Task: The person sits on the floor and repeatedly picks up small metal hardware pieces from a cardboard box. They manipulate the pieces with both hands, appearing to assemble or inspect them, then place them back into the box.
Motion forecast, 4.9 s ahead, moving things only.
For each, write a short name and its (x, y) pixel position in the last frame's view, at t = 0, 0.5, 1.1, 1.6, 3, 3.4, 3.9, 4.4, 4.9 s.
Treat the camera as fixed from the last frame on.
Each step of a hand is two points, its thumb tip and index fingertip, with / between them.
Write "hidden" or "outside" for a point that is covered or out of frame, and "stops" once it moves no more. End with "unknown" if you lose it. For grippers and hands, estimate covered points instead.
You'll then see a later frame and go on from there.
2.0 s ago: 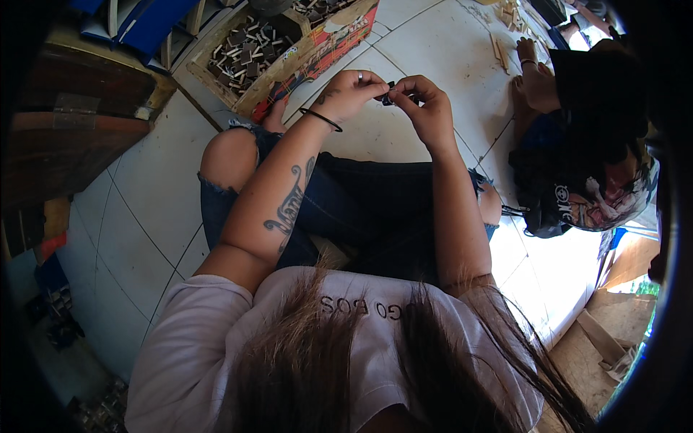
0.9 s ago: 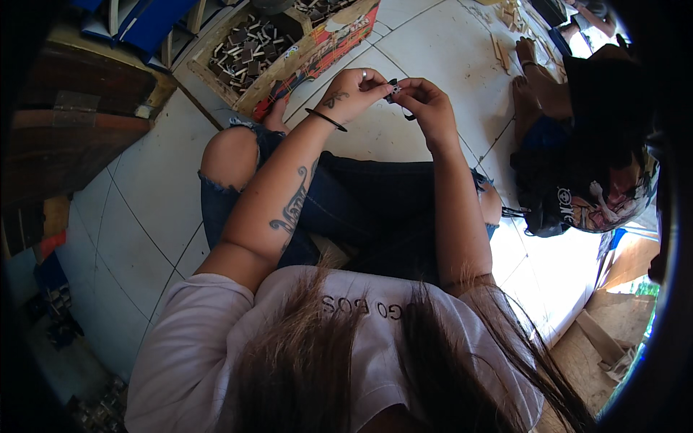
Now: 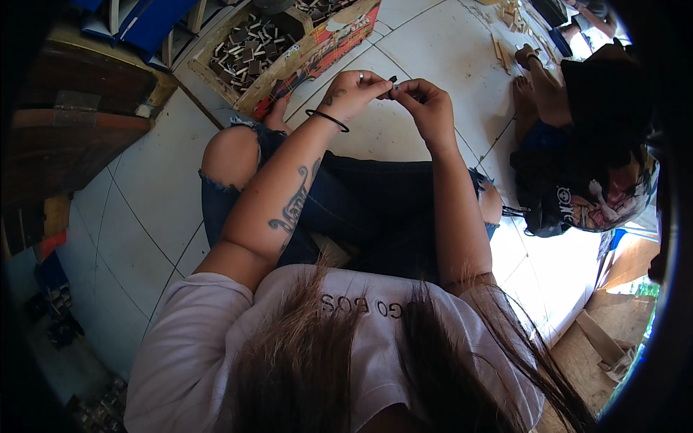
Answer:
small white patterned sticker: (395, 89) (397, 88) (396, 90) (403, 84) (400, 82) (403, 85) (401, 87) (407, 81) (403, 81)

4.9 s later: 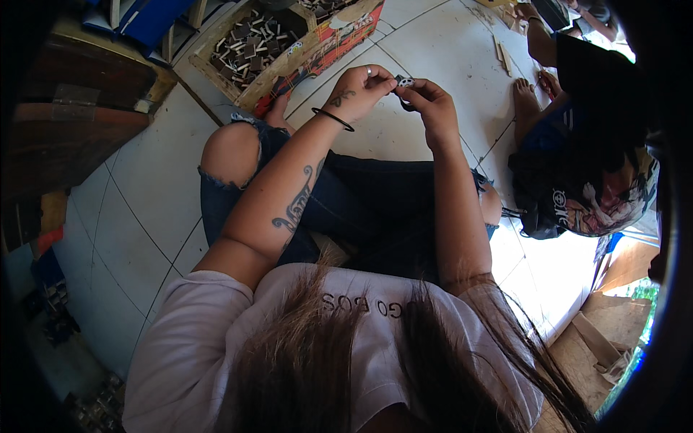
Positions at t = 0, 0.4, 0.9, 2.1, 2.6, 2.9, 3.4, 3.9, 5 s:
small white patterned sticker: (405, 82) (405, 80) (406, 78) (405, 82) (409, 82) (410, 81) (421, 71) (400, 77) (267, 74)
curved black sticker strip: (404, 103) (402, 98) (401, 96) (400, 100) (400, 98) (401, 97) (397, 84) (353, 26) hidden
left hand: (394, 83)/(392, 84) (391, 80)/(393, 82) (387, 75)/(393, 79) (392, 84)/(392, 84) (390, 79)/(396, 80) (389, 79)/(395, 79) (380, 68)/(381, 65) (387, 76)/(364, 34) (278, 69)/(242, 42)
right hand: (401, 89)/(402, 88) (399, 88)/(401, 85) (403, 84)/(401, 81) (400, 88)/(402, 83) (401, 87)/(399, 79) (403, 86)/(399, 79) (424, 78)/(418, 74) (409, 85)/(400, 84) (412, 82)/(402, 70)

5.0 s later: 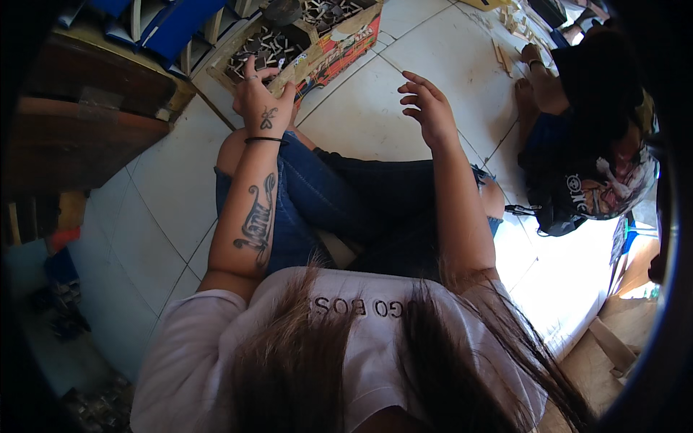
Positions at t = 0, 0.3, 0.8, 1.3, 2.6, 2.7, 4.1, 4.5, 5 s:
small white patterned sticker: (278, 83) (295, 74) (295, 73) (289, 74) (294, 69) stops
left hand: (288, 79)/(255, 55) (291, 75)/(265, 53) (290, 72)/(282, 74) (284, 73)/(271, 63) (282, 77)/(255, 52) (282, 78)/(256, 50) (286, 75)/(275, 54) stops
right hand: (412, 86)/(403, 75) (415, 86)/(405, 74) (415, 86)/(405, 75) (410, 88)/(403, 76) (409, 87)/(402, 75) (408, 88)/(402, 75) (404, 88)/(397, 77) stops

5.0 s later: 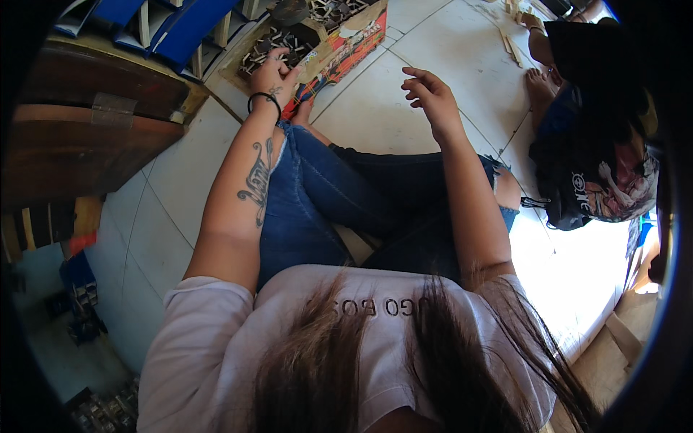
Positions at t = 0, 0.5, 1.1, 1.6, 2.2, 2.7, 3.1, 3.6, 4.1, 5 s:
thin black sticker scrap: hidden hidden hidden hidden hidden (361, 88) (362, 89) (364, 86) (348, 63) (335, 50)
left hand: (298, 69)/(287, 55) (296, 71)/(284, 55) (297, 73)/(280, 49) (301, 73)/(283, 47) (309, 66)/(294, 44) (350, 97)/(355, 92) (354, 99)/(358, 93) (356, 97)/(355, 94) (347, 81)/(343, 61) (354, 95)/(341, 58)

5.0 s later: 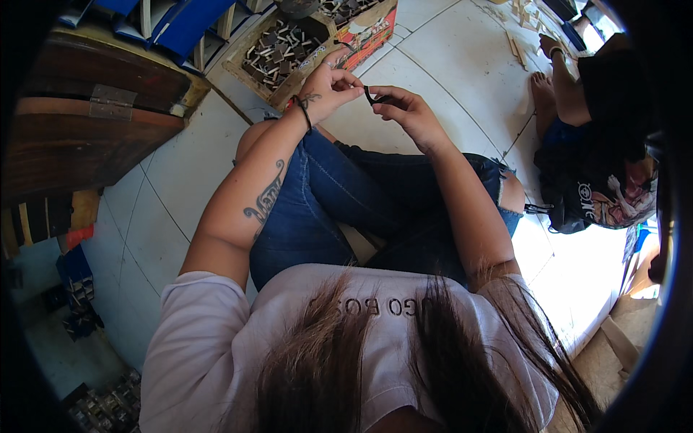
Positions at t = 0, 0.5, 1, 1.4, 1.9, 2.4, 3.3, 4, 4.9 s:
curved black sticker strip: (369, 97) (370, 105) (376, 96) (380, 97) (344, 75) (318, 74) (317, 62) stops
thin black sticker scrap: (342, 44) (361, 55) (362, 56) (364, 54) (293, 14) (311, 27) outside outside outside
left hand: (361, 91)/(349, 53) (367, 99)/(363, 95) (366, 98)/(363, 92) (368, 100)/(364, 93) (308, 24)/(294, 15) (314, 49)/(307, 30) (316, 20)/(305, 3) (315, 17)/outside (311, 18)/(299, 3)
right hand: (377, 108)/(369, 93) (376, 108)/(381, 94) (392, 95)/(392, 86) (391, 96)/(390, 87) (356, 77)/(361, 70) (326, 73)/(331, 66) (324, 62)/(332, 55) stops

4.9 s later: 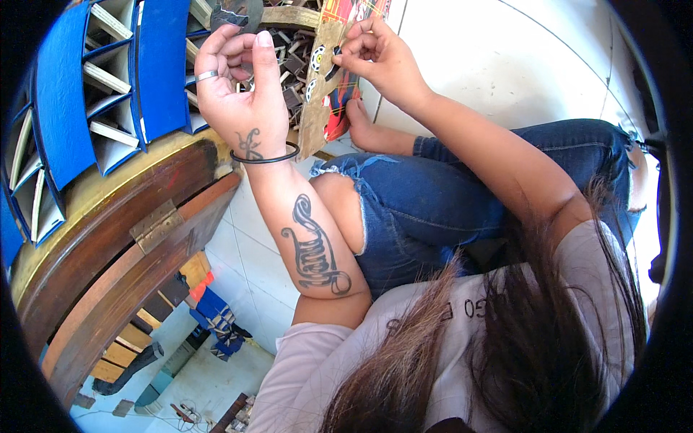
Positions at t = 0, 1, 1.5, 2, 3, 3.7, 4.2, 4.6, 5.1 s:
curved black sticker strip: (334, 66) (328, 63) (328, 62) (328, 62) (329, 53) stops
thin black sticker scrap: (231, 18) (244, 31) (243, 41) (251, 41) (256, 42) (255, 40) stops
left hand: (267, 34)/(234, 26) (331, 75)/(261, 38) (337, 79)/(259, 45) (334, 72)/(269, 43) (326, 67)/(272, 43) (323, 68)/(270, 44) (328, 68)/(269, 45) (322, 69)/(262, 44) (318, 75)/(261, 42)
right hand: (338, 60)/(350, 40) (333, 62)/(347, 38) (334, 61)/(345, 36) (333, 57)/(344, 34) (355, 61)/(356, 42) (357, 83)/(341, 35) (350, 83)/(327, 37) (354, 92)/(330, 43) (358, 106)/(333, 60)

